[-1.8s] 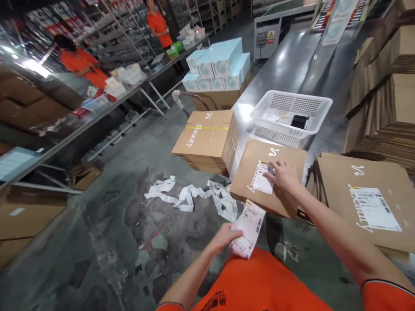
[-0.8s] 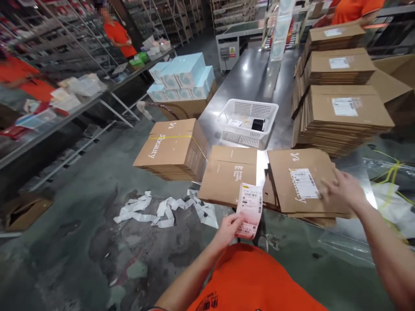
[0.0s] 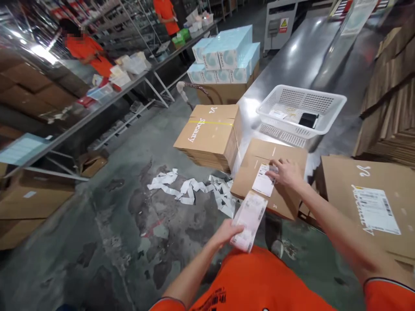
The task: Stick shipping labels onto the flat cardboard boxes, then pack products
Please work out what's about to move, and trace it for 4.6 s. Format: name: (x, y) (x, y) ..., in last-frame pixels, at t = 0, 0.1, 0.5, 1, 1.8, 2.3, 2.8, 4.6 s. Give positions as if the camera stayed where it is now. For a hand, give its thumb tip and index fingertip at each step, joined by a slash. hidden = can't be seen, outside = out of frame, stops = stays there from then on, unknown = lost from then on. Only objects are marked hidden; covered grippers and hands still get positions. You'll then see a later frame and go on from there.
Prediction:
strip of shipping labels: (249, 221) (243, 223) (240, 197) (293, 230) (252, 215) (238, 191) (292, 224) (273, 196)
flat cardboard box: (270, 178) (270, 178) (272, 180) (405, 216) (394, 203) (394, 203) hidden hidden
flat cardboard box: hidden hidden hidden (270, 178) (270, 178) (270, 178) (393, 208) hidden
flat cardboard box: hidden hidden hidden hidden hidden hidden (272, 181) (348, 188)
left hand: (245, 225)/(244, 227) (240, 223)/(239, 228) (241, 204)/(242, 206) (297, 243)/(295, 243) (247, 224)/(246, 225) (235, 197)/(238, 193) (289, 234)/(286, 238) (276, 213)/(274, 210)
right hand: (269, 170)/(272, 161) (268, 168)/(271, 157) (286, 189)/(289, 178) (410, 214)/(412, 197) (267, 172)/(269, 169) (265, 190)/(268, 178) outside (409, 207)/outside

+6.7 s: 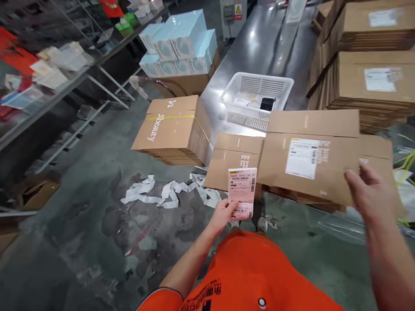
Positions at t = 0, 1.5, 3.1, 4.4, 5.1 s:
strip of shipping labels: (241, 193) (210, 181) (218, 213) (267, 202) (230, 205)
flat cardboard box: hidden hidden (238, 165) hidden (314, 159)
left hand: (238, 200)/(238, 205) (207, 186)/(206, 190) (213, 212)/(212, 216) (256, 208)/(257, 211) (227, 217)/(226, 215)

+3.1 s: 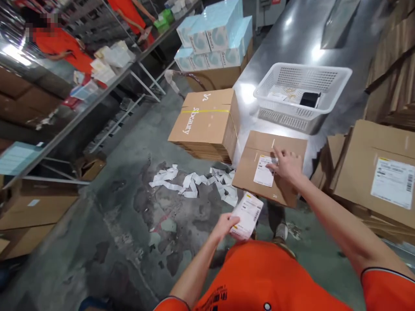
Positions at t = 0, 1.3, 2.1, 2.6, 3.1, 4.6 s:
strip of shipping labels: (246, 216) (311, 217) (259, 210) (240, 190) (275, 207) (238, 182)
flat cardboard box: (270, 168) hidden (393, 176) (393, 176) hidden hidden
flat cardboard box: hidden (269, 168) (269, 168) (269, 168) outside (394, 168)
left hand: (242, 215)/(239, 218) (299, 222)/(296, 225) (256, 223)/(253, 220) (240, 187)/(239, 185) (277, 213)/(276, 213) (239, 188)/(239, 185)

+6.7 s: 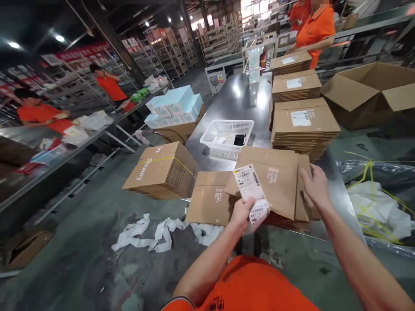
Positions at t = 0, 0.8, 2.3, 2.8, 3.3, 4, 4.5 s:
strip of shipping labels: (252, 195) (255, 223) hidden hidden (251, 183) (206, 221) (196, 235)
flat cardboard box: (267, 180) (267, 179) (276, 189) (281, 188) (287, 186) (275, 185) (275, 185)
left hand: (254, 196)/(252, 198) (252, 212)/(246, 219) unknown
right hand: (299, 169)/(304, 161) (255, 205)/(258, 210) (318, 173)/(299, 176) unknown

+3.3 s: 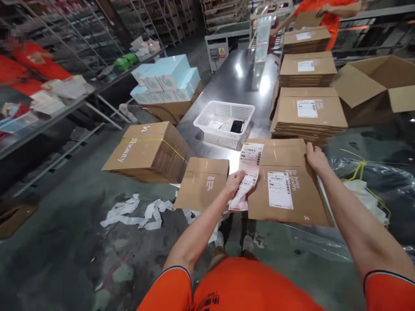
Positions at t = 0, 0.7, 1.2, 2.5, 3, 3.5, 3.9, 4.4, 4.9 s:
strip of shipping labels: (246, 175) (195, 211) (184, 223) (179, 215) (183, 205) (211, 217) (204, 221) (190, 217) (196, 213)
flat cardboard box: (284, 181) (272, 180) (272, 180) (272, 180) (272, 180) hidden hidden hidden hidden
flat cardboard box: (203, 184) (203, 184) (203, 184) (203, 184) (212, 180) (252, 174) (289, 169) stops
left hand: (247, 171)/(246, 179) (189, 215)/(190, 206) (185, 212)/(181, 216) (175, 218)/(181, 220) (179, 204)/(183, 207) (204, 217)/(211, 217) (200, 218)/(204, 213) (189, 213)/(189, 207) (194, 225)/(195, 223)
right hand: (307, 141)/(306, 144) (190, 200)/(201, 206) (184, 210)/(190, 213) (197, 185)/(198, 176) (223, 190)/(227, 186) unknown

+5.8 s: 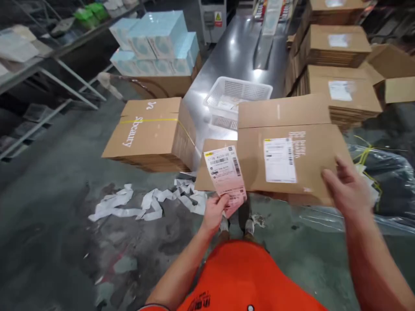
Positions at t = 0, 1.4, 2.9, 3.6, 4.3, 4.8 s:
strip of shipping labels: (226, 177) (228, 208) (214, 188) (228, 214) (209, 216) (197, 178)
flat cardboard box: (289, 151) (304, 152) hidden hidden hidden hidden
flat cardboard box: (211, 160) (211, 160) (288, 148) (306, 151) stops
left hand: (226, 192)/(228, 193) (227, 197)/(223, 203) (216, 200)/(220, 196) (229, 223)/(224, 203) (207, 218)/(209, 221) (197, 184)/(198, 185)
right hand: (322, 169)/(329, 154) (227, 198)/(230, 200) (344, 162)/(355, 148) (227, 198)/(235, 201) (217, 165)/(221, 155) (237, 174)/(242, 169)

